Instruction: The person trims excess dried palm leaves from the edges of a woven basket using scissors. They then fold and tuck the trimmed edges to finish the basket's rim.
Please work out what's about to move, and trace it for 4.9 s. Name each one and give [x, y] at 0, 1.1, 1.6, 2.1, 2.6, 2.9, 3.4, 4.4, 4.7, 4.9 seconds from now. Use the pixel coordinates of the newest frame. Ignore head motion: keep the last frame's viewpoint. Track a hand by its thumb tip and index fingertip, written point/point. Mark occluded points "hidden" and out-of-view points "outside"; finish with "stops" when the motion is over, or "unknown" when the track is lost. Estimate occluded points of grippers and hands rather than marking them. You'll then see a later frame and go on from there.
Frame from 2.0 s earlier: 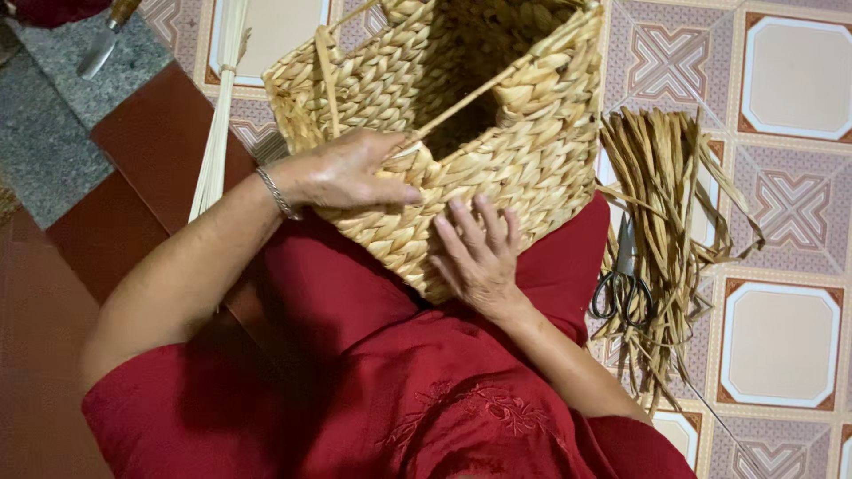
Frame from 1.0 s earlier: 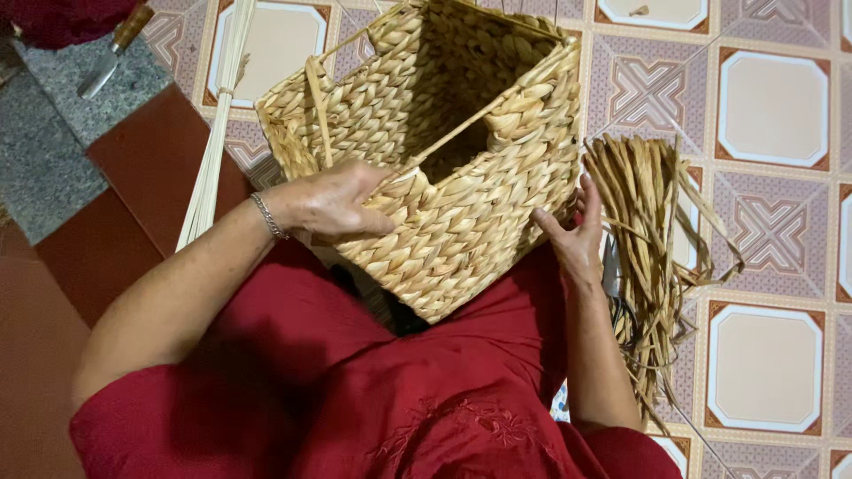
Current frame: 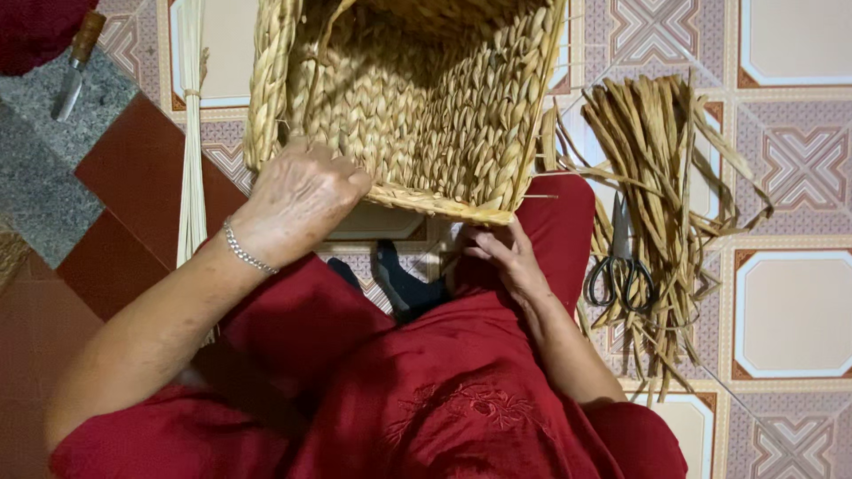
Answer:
woven basket: [406, 90] [449, 116] [443, 120] [421, 122] [423, 120] [420, 122] [416, 124] [424, 116] stops
black-handled scissors: [620, 258] [629, 245] [626, 245] [623, 275] [561, 288] [557, 286] [559, 281] [563, 271] [614, 219] [614, 218]
left hand: [341, 180]/[340, 189] [396, 189]/[408, 177] [406, 202]/[412, 202] [434, 218]/[437, 214] [462, 205]/[464, 205] [464, 200]/[468, 199] [467, 205]/[471, 202] [476, 211]/[475, 198] [462, 238]/[454, 238] [461, 258]/[460, 250]
right hand: [478, 238]/[488, 208] [610, 275]/[626, 262] [614, 286]/[643, 273] [616, 328]/[613, 281] [549, 337]/[545, 290] [544, 337]/[544, 280] [548, 335]/[550, 273] [543, 294]/[540, 261] [615, 240]/[572, 227] [647, 229]/[568, 221]

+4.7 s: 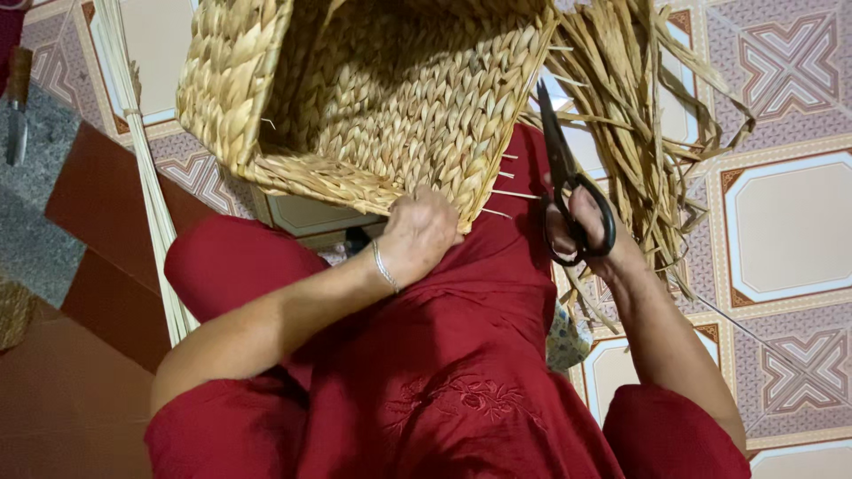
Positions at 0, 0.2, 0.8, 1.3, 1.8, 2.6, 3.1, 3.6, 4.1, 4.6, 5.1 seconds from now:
woven basket: [366, 90] [370, 90] [373, 81] [379, 66] [363, 72] stops
black-handled scissors: [566, 178] [566, 178] [560, 163] [553, 145] [553, 151] [550, 154] [557, 158] [555, 156] [549, 134] [548, 150] [577, 150]
left hand: [432, 214]/[424, 216] [434, 236]/[432, 227] [472, 161]/[482, 154] [515, 70]/[515, 74] [501, 79]/[494, 86] [503, 76]/[501, 82] [502, 75]/[502, 81] [498, 76]/[494, 81] [501, 78]/[497, 82] [488, 67]/[487, 79] [480, 85]/[486, 89]
right hand: [585, 194]/[545, 184] [618, 177]/[540, 179] [630, 144]/[532, 168] [608, 137]/[523, 157] [619, 133]/[527, 159] [622, 145]/[521, 160] [627, 151]/[529, 168] [624, 141]/[527, 167] [620, 112]/[525, 141] [580, 128]/[520, 153] [593, 158]/[557, 160]

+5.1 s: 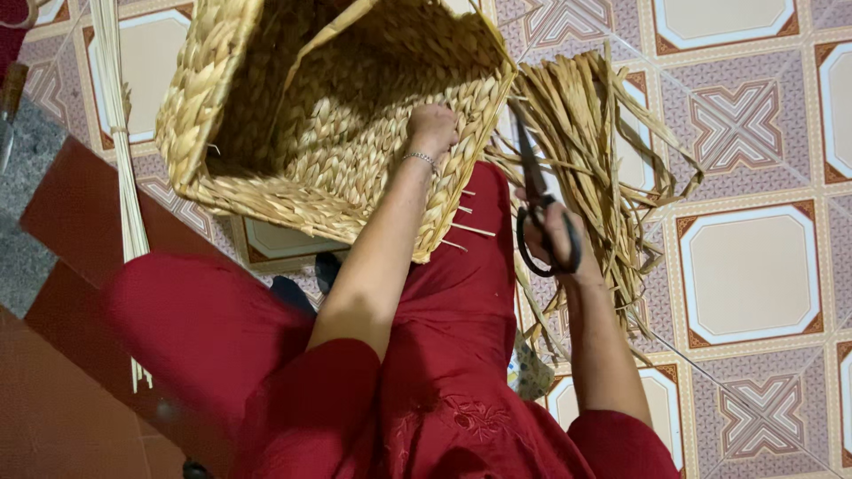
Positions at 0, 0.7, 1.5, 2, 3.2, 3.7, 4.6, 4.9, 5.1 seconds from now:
woven basket: [335, 106] [340, 132] [335, 143] [337, 144] [339, 139] [337, 130] stops
black-handled scissors: [538, 194] [526, 214] [495, 217] [515, 226] [511, 218] [499, 207] [493, 206] [489, 208] [504, 219]
left hand: [448, 120]/[454, 125] [432, 286]/[433, 249] [444, 295]/[444, 270] [434, 286]/[437, 279] [447, 183]/[455, 184] [436, 165]/[435, 158] [433, 167]/[428, 156] [427, 165]/[430, 155] [428, 160]/[431, 156]
right hand: [552, 205]/[520, 201] [520, 241]/[542, 194] [498, 255]/[515, 208] [516, 268]/[525, 216] [519, 248]/[509, 201] [505, 235]/[504, 188] [488, 247]/[508, 190] [507, 208]/[494, 181] [504, 254]/[518, 220]

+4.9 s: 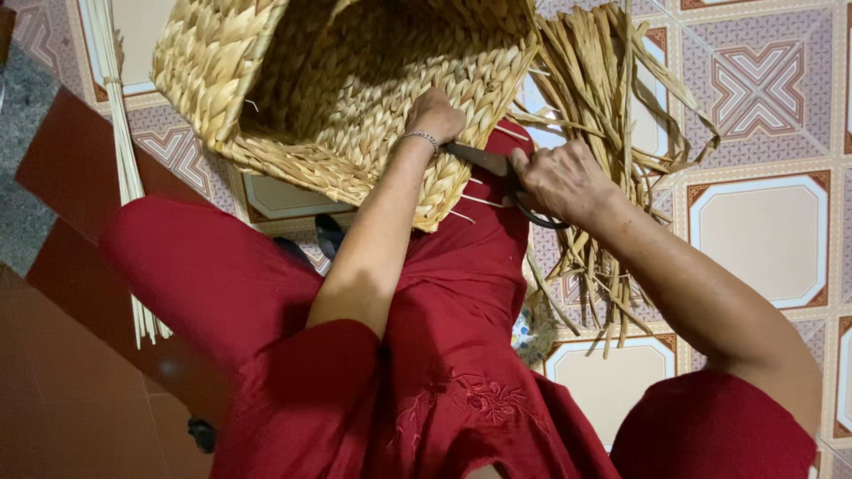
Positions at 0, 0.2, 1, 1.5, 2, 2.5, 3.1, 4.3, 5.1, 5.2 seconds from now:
woven basket: [346, 80] [351, 80] [350, 78] [354, 79] [352, 97] [346, 76] [338, 32] [333, 61] [343, 69] [345, 71]
black-handled scissors: [513, 170] [530, 180] [516, 186] [502, 185] [518, 200] [606, 109] outside [331, 207] [363, 193] [402, 178]
left hand: [448, 126]/[451, 116] [449, 121]/[452, 117] [452, 108]/[451, 123] [454, 116]/[450, 131] [230, 102]/[204, 41] [198, 127]/[179, 48] [146, 38]/outside [133, 84]/[157, 22] [124, 90]/[146, 24] [120, 92]/[141, 25]
right hand: [533, 170]/[519, 142] [530, 216]/[544, 182] [553, 158]/[496, 205] [521, 160]/[476, 194] [536, 190]/[494, 205] [604, 117]/[588, 128] outside [341, 237]/[336, 195] [358, 210]/[354, 202] [395, 205]/[393, 171]

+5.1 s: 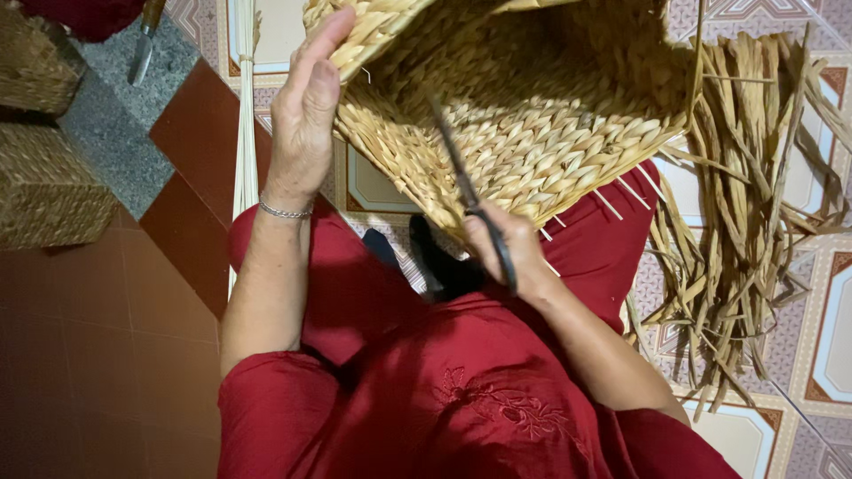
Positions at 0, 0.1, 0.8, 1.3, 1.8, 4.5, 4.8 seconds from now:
woven basket: [506, 87] [507, 89] [498, 102] [496, 106] [502, 108] hidden hidden
black-handled scissors: [473, 205] [514, 198] [498, 235] [550, 217] [536, 228] [573, 253] [564, 247]
left hand: [323, 77]/[345, 23] [319, 77]/[341, 23] [310, 99]/[310, 32] [329, 103]/[318, 46] [345, 91]/[345, 47] unknown
right hand: [466, 221]/[460, 212] [502, 223]/[504, 189] [485, 261]/[502, 215] [540, 261]/[561, 198] [572, 244]/[532, 204] [595, 288]/[573, 232] [594, 277]/[565, 229]

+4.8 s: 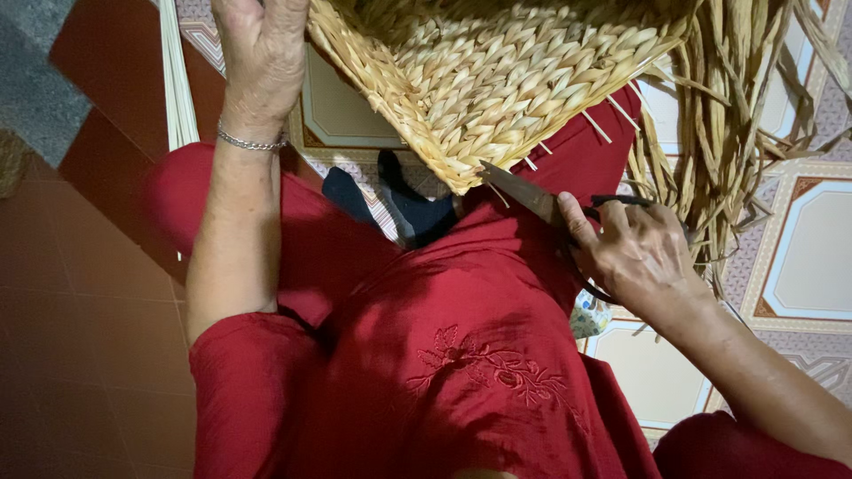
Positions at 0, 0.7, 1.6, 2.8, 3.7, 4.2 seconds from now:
woven basket: hidden [508, 43] [498, 38] [497, 23] [475, 14] [481, 14]
black-handled scissors: [556, 213] [564, 181] [532, 155] [529, 86] [524, 83] [520, 77]
right hand: [584, 245]/[559, 193] [577, 221]/[578, 171] [566, 185]/[561, 154] [536, 118]/[545, 93] [543, 96]/[550, 97] [537, 88]/[549, 91]

